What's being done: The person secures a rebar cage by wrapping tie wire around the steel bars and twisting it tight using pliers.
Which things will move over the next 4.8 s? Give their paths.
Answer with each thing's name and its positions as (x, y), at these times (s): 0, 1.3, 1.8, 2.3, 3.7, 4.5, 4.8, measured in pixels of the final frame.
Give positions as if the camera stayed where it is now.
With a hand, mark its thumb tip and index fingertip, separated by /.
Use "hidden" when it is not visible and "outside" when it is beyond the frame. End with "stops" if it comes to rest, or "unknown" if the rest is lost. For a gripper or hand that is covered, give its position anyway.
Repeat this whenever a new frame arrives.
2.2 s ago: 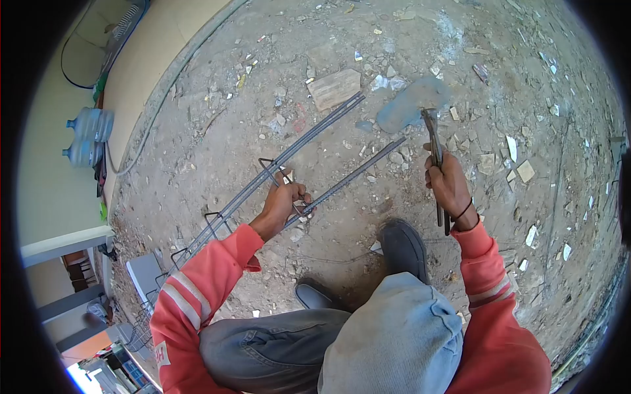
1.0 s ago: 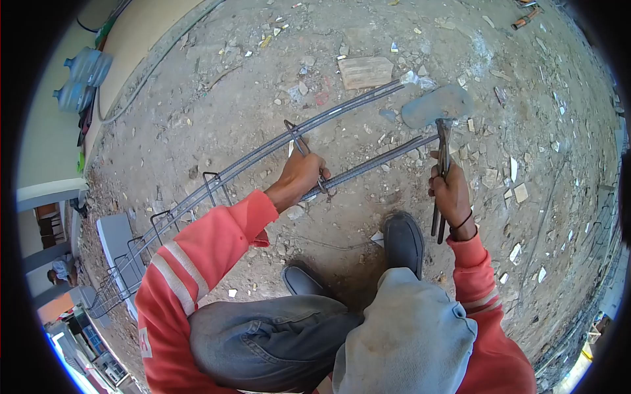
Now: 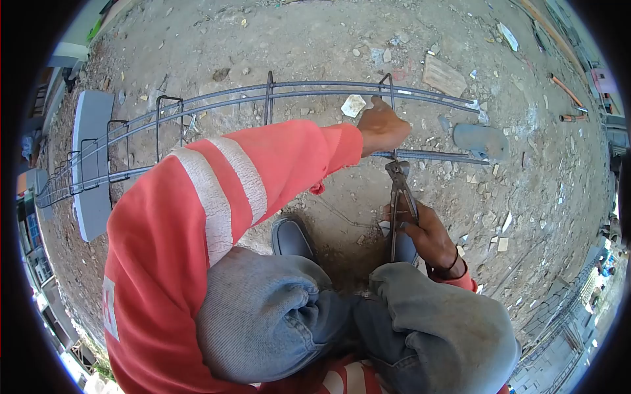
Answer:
steel pincer pliers: (400, 192) (397, 197) (385, 202) (387, 193) (399, 200) (399, 205) (403, 198)
long rebar cage: (268, 108) (265, 104) (265, 96) stops
left hand: (395, 131)/(366, 105) (388, 127)/(371, 111) (389, 121)/(381, 124) (391, 121)/(382, 123) (392, 122)/(383, 122) (391, 124)/(386, 131) (401, 121)/(388, 124)
right hand: (408, 227)/(393, 209) (396, 219)/(403, 216) (397, 238)/(387, 236) (385, 221)/(390, 223) (428, 242)/(408, 235) (422, 222)/(400, 233) (426, 217)/(407, 216)

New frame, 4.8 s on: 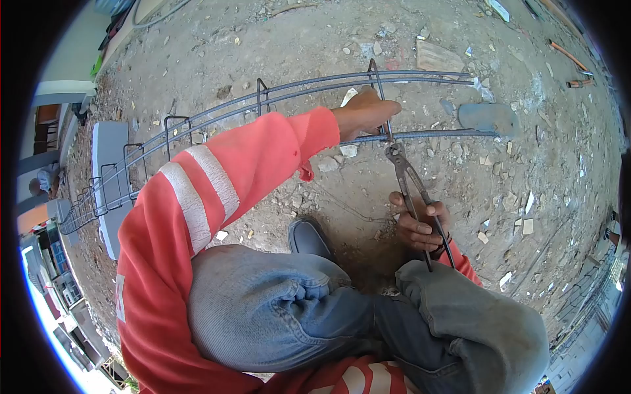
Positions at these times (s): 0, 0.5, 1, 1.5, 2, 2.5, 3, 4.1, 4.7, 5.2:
steel pincer pliers: (411, 187) (469, 164) (469, 179) stops
long rebar cage: (264, 103) (266, 125) stops
thin tie wire: (353, 211) (353, 211) (360, 213) (510, 138) (411, 17) (519, 41) (518, 67) hidden outside outside
left hand: (395, 108)/(385, 114) (366, 195)/(361, 185) (334, 215)/(350, 199) (382, 82)/(363, 101) outside outside (347, 32)/(337, 38) unknown
right hand: (432, 202)/(410, 202) (470, 185)/(477, 167) (375, 221)/(372, 217) (538, 180)/(534, 177) (562, 169)/(553, 170) (571, 139)/(565, 140) (586, 133)/(585, 137) unknown

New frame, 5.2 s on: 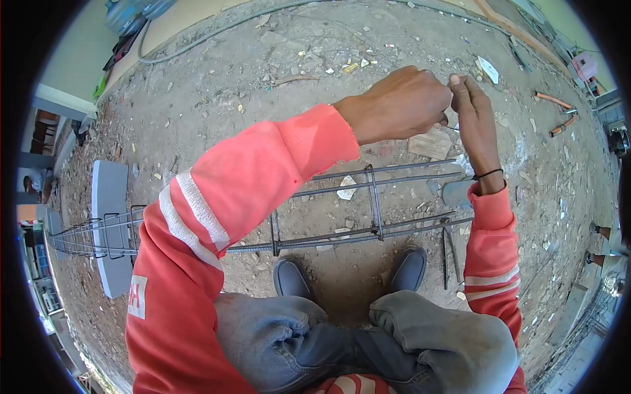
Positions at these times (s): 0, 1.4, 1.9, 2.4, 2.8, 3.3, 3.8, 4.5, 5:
thin tie wire: (452, 126) (435, 108) (472, 134) (459, 148) (436, 127) (459, 142) (468, 154) (421, 167) (480, 154)
left hand: (439, 115)/(429, 112) (422, 91)/(419, 91) (422, 127)/(417, 132) (422, 135)/(412, 142) (401, 125)/(401, 135) (405, 151)/(418, 146) (414, 160)/(426, 155) (352, 186)/(356, 174) (362, 176)/(366, 167)
right hand: (466, 77)/(459, 94) (429, 129)/(424, 140) (543, 105)/(540, 125) (497, 130)/(516, 108) (471, 138)/(470, 133) (487, 146)/(485, 147) (496, 162)/(495, 161) (464, 183)/(468, 157) (488, 159)/(492, 157)

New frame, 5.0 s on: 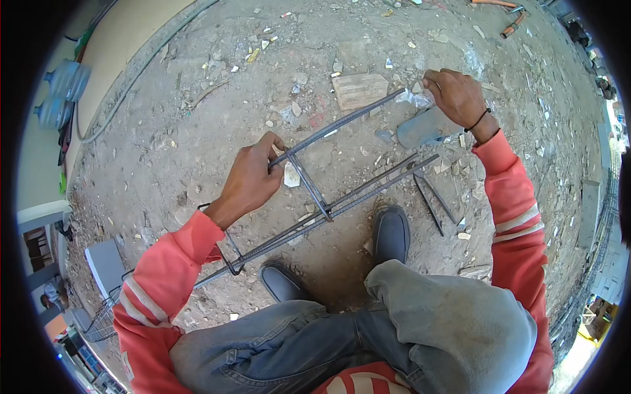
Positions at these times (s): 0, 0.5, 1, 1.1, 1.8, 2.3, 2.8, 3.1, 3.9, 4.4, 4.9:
long rebar cage: (230, 246) (227, 243) (227, 247) (225, 249) (217, 252) (220, 253) (218, 254) (218, 255) (223, 251) stops
thin tie wire: (414, 81) (420, 82) (360, 132) (313, 175) (278, 155) (282, 153) (283, 129) (291, 134) (345, 129) (320, 154) (337, 160)
left hand: (278, 166)/(279, 154) (288, 150)/(284, 165) (290, 150)/(281, 165) (289, 150)/(278, 164) (283, 145)/(273, 161) (280, 142)/(279, 144) (269, 137)/(276, 136) (274, 140)/(279, 141) (280, 139)/(281, 147) stops
right hand: (425, 83)/(431, 79) (440, 79)/(437, 80) (383, 127)/(392, 128) (336, 160)/(348, 161) (283, 159)/(291, 159) (290, 168)/(298, 167) (286, 111)/(289, 102) (306, 126)/(310, 117) (389, 59)/(388, 71) (340, 162)/(333, 140) (372, 159)/(381, 153)

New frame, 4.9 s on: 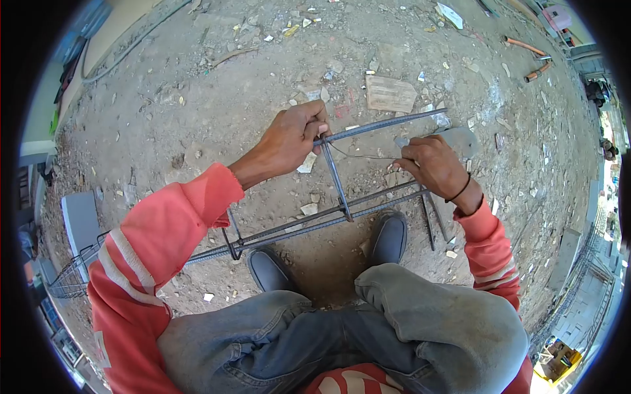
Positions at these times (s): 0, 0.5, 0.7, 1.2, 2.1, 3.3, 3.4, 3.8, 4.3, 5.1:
steel pincer pliers: (431, 215) (431, 215) (431, 215) (431, 215) (431, 215) (431, 215) (431, 215) (431, 210) (445, 214) (389, 126)
long rebar cage: (232, 229) (228, 233) (228, 234) (231, 238) (223, 219) (235, 235) (228, 230) (233, 232) (235, 235) (217, 209)
thin tie wire: (370, 157) (359, 161) (338, 156) (333, 151) (323, 126) (291, 57) (308, 45) (298, 60) (291, 55) (290, 74)
left hand: (323, 123)/(320, 131) (322, 122)/(317, 131) (319, 126)/(319, 131) (323, 134)/(322, 136) (327, 138)/(289, 109) (329, 135)/(331, 100) (330, 132)/(341, 96) (324, 138)/(321, 130) (328, 135)/(320, 133) (312, 164)/(292, 154)
right hand: (400, 163)/(409, 160) (385, 171)/(385, 157) (342, 165)/(337, 148) (360, 165)/(352, 159) (327, 116)/(331, 108) (537, 154)/(529, 148) (465, 184)/(472, 179) (422, 212)/(437, 202) (436, 220)/(444, 212) (464, 114)/(451, 101)

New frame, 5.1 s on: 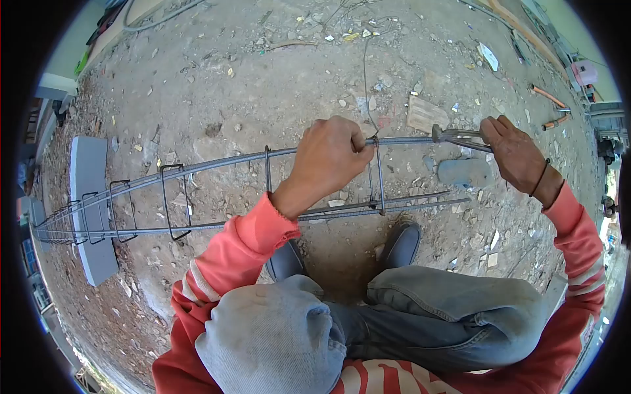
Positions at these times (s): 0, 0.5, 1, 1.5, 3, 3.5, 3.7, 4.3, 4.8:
steel pincer pliers: (463, 138) (407, 108) (399, 110) (395, 109) (401, 104) (411, 111) (402, 112) (393, 104) (411, 106)
long rebar cage: (268, 179) (274, 187) (279, 191) (281, 192) (289, 194) (289, 192) stops
thin tie wire: (365, 74) (365, 74) (365, 74) (363, 82) (387, 148) (403, 163) (388, 161) (411, 142) (348, 88)
left hand: (373, 157)/(354, 145) (366, 143)/(384, 150) (374, 143)/(385, 155) (375, 145)/(383, 157) (376, 150)/(380, 155) (373, 146)/(378, 150) (378, 148)/(382, 153) (375, 152)/(381, 153) (374, 152)/(380, 154)
right hand: (497, 145)/(489, 133) (429, 100)/(420, 92) (432, 106)/(418, 98) (420, 92)/(408, 87) (433, 62)/(415, 61) (450, 96)/(450, 88) (456, 114)/(455, 89) (442, 81)/(410, 57) (444, 77)/(449, 65)

